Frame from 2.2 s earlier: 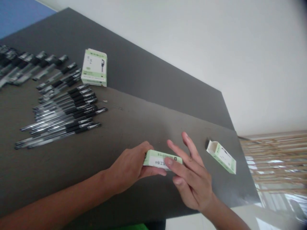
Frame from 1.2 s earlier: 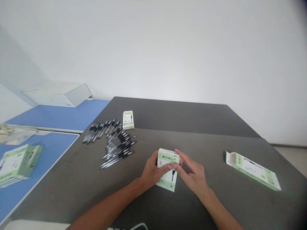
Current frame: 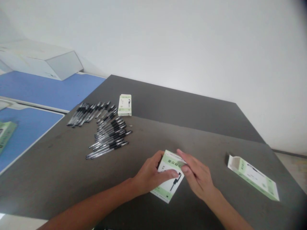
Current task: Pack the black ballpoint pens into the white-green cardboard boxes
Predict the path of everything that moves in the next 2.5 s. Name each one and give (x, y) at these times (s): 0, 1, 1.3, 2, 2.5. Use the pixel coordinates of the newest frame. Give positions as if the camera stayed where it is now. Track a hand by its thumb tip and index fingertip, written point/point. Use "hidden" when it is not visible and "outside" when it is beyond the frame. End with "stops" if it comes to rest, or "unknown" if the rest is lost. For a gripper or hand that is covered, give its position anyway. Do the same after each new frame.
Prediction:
white-green cardboard pen box: (168, 176) (172, 162) (138, 167) (65, 192) (56, 195)
left hand: (177, 174)/(171, 163) (171, 181)/(164, 157) (129, 185)/(124, 152) (61, 213)/outside (48, 223)/outside
right hand: (182, 168)/(178, 152) (167, 180)/(171, 164) unknown

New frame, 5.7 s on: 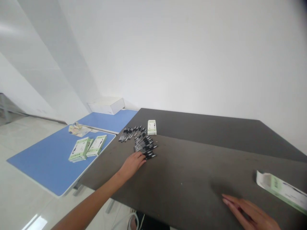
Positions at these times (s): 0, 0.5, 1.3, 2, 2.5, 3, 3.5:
white-green cardboard pen box: (285, 192) (284, 190) (185, 170) (168, 155) (175, 169) (182, 167) (186, 159)
black ballpoint pen: hidden hidden (164, 143) (162, 135) (186, 151) (206, 145) (215, 159)
left hand: (144, 161)/(145, 160) (143, 160)/(143, 161) (162, 149)/(166, 154) (164, 141)/(166, 147) (182, 153)/(185, 160) (182, 156)/(185, 167) (189, 173)/(177, 164)

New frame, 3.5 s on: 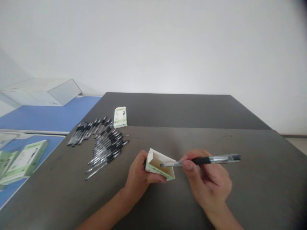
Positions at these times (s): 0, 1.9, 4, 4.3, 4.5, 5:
white-green cardboard pen box: (160, 166) (132, 186) hidden (124, 189) (128, 184) (152, 175)
black ballpoint pen: (103, 166) (138, 143) hidden hidden hidden hidden
black ballpoint pen: hidden (99, 163) (108, 162) (125, 155) (165, 140) (185, 203)
left hand: (167, 178)/(152, 164) (154, 212)/(141, 178) unknown
right hand: (182, 162)/(181, 164) (146, 146)/(144, 146) (119, 163)/(116, 158) (134, 153)/(132, 154) (175, 144)/(171, 143) (197, 185)/(187, 186)

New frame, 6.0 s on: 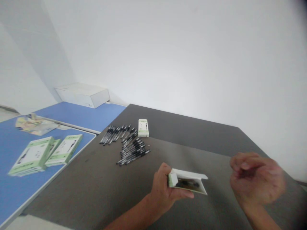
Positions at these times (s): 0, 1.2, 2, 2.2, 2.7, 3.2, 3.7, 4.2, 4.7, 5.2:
white-green cardboard pen box: (187, 182) (184, 179) (186, 178) (181, 175) (183, 177) (184, 178) (187, 179) (190, 180) (184, 174) (179, 174)
black ballpoint pen: (135, 158) (154, 163) (218, 181) (207, 176) (200, 169) hidden hidden hidden hidden hidden
black ballpoint pen: hidden hidden hidden hidden hidden (135, 159) (135, 159) (139, 163) (209, 162) (250, 180)
left hand: (193, 202)/(175, 179) (190, 198)/(175, 175) (191, 188)/(176, 175) (192, 187)/(175, 176) (189, 182)/(174, 176) (191, 183)/(178, 174) unknown
right hand: (255, 164)/(234, 169) (157, 161)/(155, 161) (212, 188)/(206, 187) (195, 182)/(198, 176) (195, 173)/(192, 172) (210, 161)/(199, 156) (150, 167)/(147, 163) (143, 162)/(142, 162) (206, 158)/(204, 160) (243, 184)/(226, 170)

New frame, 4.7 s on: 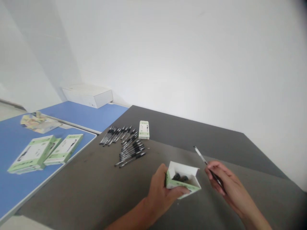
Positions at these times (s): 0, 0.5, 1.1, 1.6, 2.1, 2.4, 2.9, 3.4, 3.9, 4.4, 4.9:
white-green cardboard pen box: (183, 181) (178, 180) (183, 185) (180, 182) (184, 184) (187, 186) (183, 182) (180, 180) (184, 187) (183, 182) (180, 186)
black ballpoint pen: (210, 169) (256, 192) (221, 189) (196, 181) hidden hidden hidden hidden hidden hidden hidden
black ballpoint pen: hidden hidden hidden hidden (132, 160) (131, 161) (171, 154) (249, 185) (265, 212) (206, 186) (203, 185)
left hand: (187, 191)/(175, 179) (180, 180)/(172, 177) (191, 196)/(176, 183) (184, 185)/(174, 182) unknown
right hand: (207, 165)/(204, 166) (247, 196)/(229, 179) (205, 188)/(198, 190) (192, 182)/(195, 163) (152, 168)/(149, 164) (139, 165)/(134, 159) (172, 157)/(170, 156) (249, 197)/(227, 180) (239, 207)/(220, 208) (195, 190)/(190, 175) (268, 201)/(242, 178)

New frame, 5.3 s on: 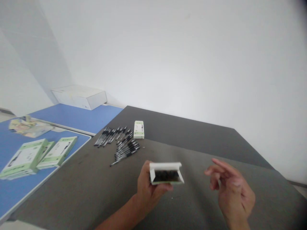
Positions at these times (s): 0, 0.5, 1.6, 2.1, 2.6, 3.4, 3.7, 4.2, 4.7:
white-green cardboard pen box: (166, 174) (184, 196) (171, 174) (174, 177) (176, 179) (181, 189) (174, 175) (171, 175) (169, 174)
black ballpoint pen: (124, 158) (124, 158) (206, 172) (249, 204) (200, 180) hidden hidden hidden hidden
black ballpoint pen: hidden hidden hidden hidden hidden (126, 156) (127, 156) (151, 153) (206, 176)
left hand: (171, 187)/(160, 174) (176, 227)/(169, 195) (177, 185)/(167, 173) (178, 187)/(168, 175) (182, 194)/(169, 179) (187, 212)/(171, 185) (179, 195)/(166, 174) (175, 189)/(165, 173) (172, 176)/(165, 169)
right hand: (232, 177)/(214, 163) (138, 169)/(136, 163) (207, 168)/(202, 173) (243, 208)/(226, 208) (190, 181)/(186, 192) (146, 163)/(144, 161) (132, 161)/(129, 155) (151, 155)/(151, 156) (201, 171)/(192, 171)

